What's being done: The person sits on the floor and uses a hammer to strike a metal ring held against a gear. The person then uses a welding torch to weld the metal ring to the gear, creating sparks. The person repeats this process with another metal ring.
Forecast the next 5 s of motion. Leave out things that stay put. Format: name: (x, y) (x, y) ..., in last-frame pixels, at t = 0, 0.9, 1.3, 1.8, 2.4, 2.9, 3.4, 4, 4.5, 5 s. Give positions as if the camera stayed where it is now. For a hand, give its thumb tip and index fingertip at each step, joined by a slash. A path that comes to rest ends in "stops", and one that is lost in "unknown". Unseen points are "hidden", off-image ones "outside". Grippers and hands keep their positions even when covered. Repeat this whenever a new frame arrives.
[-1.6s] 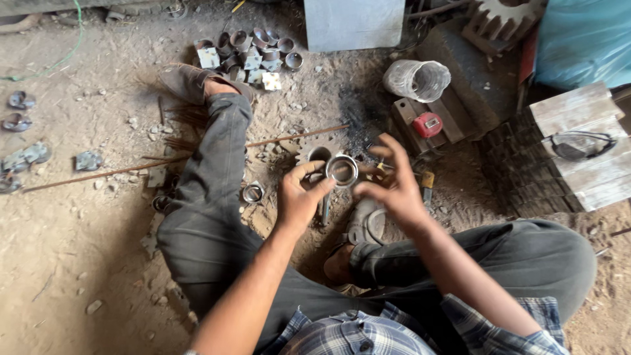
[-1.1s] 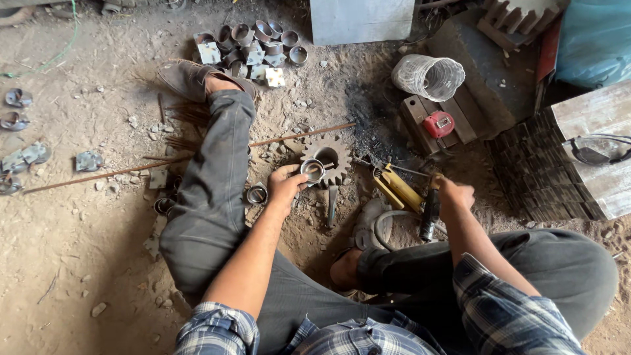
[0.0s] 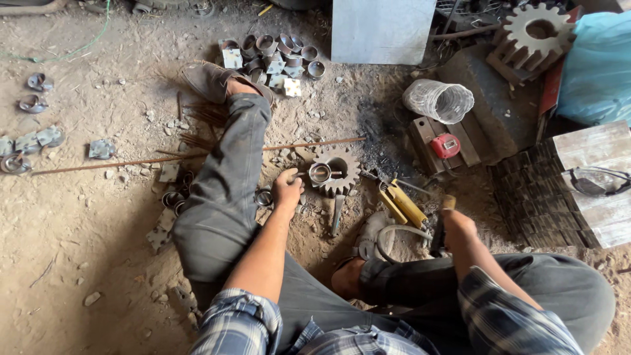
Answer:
yellow and black welding electrode holder: (442, 223) (410, 192) (397, 183) (377, 184) (379, 186) (380, 185) (381, 185) (379, 184) (384, 181) (384, 180)
left hand: (300, 180)/(297, 169) (304, 176)/(302, 168) (314, 181)/(305, 166) (317, 187)/(312, 173) (318, 186)/(313, 174) (318, 183)/(316, 171) stops
right hand: (439, 209)/(443, 226) (419, 184)/(410, 188) (383, 188)/(393, 180) (360, 196)/(374, 185) (360, 197)/(377, 185) (364, 197)/(376, 190) (364, 195)/(375, 185) (362, 194)/(375, 188) (368, 192)/(382, 179) (366, 190)/(381, 180)

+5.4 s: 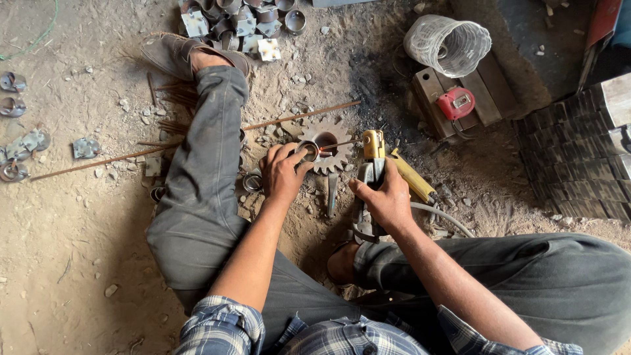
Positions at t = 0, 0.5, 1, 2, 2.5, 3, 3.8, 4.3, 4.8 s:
yellow and black welding electrode holder: (372, 170) (371, 169) (372, 170) (392, 156) (394, 156) (393, 157) (379, 169) (372, 173) (370, 173)
left hand: (312, 167)/(305, 153) (312, 167)/(305, 153) (314, 165)/(306, 150) (308, 169)/(306, 150) (319, 170)/(307, 164) (301, 169)/(301, 171) (313, 170)/(311, 168) stops
right hand: (353, 184)/(373, 167) (353, 184)/(374, 165) (355, 183)/(369, 171) (371, 164)/(388, 152) (372, 163)/(390, 153) (371, 165)/(389, 154) (360, 178)/(375, 168) (354, 186)/(369, 177) (352, 183)/(368, 175)

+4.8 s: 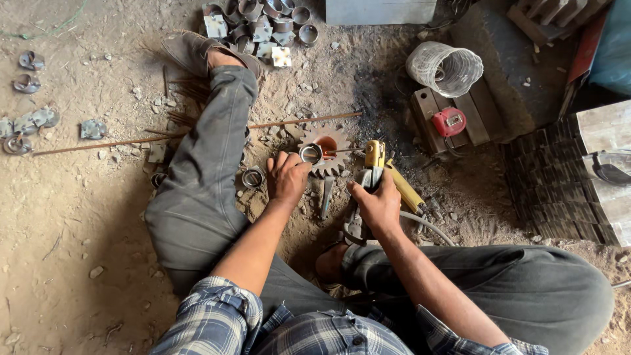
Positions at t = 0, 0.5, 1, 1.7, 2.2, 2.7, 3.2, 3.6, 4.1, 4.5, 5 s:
metal ring assembly: (311, 154) (312, 155) (311, 154) (313, 154) (312, 155) (310, 155) (309, 154) (330, 151) (337, 270) outside (190, 166)
yellow and black welding electrode holder: (371, 176) (370, 177) (384, 169) (369, 176) (378, 174) (388, 170) (405, 188) (413, 195) (430, 190) (440, 188) (446, 216)
left hand: (302, 168)/(310, 169) (305, 171)/(305, 172) (305, 168)/(311, 169) (308, 167)/(312, 171) (307, 169)/(307, 164) (312, 168)/(312, 167) (309, 167)/(312, 167) (321, 168)/(323, 165) (300, 303)/(311, 308) outside (169, 160)/(178, 159)
right hand: (353, 184)/(368, 177) (352, 184)/(365, 181) (364, 178)/(378, 171) (352, 183)/(369, 179) (361, 178)/(372, 171) (373, 168)/(383, 163) (411, 167)/(408, 173) (431, 180)/(422, 183) (454, 180)/(444, 181) (463, 190)/(454, 188) (482, 162)/(463, 147)

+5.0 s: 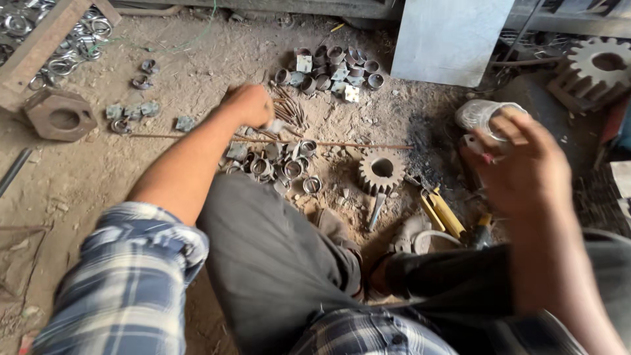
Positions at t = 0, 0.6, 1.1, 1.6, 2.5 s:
metal ring assembly: (277, 128) (257, 135) hidden hidden hidden
short rusty metal rod: hidden hidden (243, 99) (265, 74) hidden
metal sleeve with plate: (309, 85) (309, 85) (309, 85) (309, 85) (327, 90)
left hand: (264, 119)/(270, 120) (248, 125)/(249, 124) (243, 99)/(244, 99) (289, 95)/(287, 94) (328, 82)/(328, 84)
right hand: (524, 122)/(508, 117) (471, 101)/(464, 101) (472, 120)/(464, 116) (453, 133)/(448, 130) (443, 120)/(439, 119)

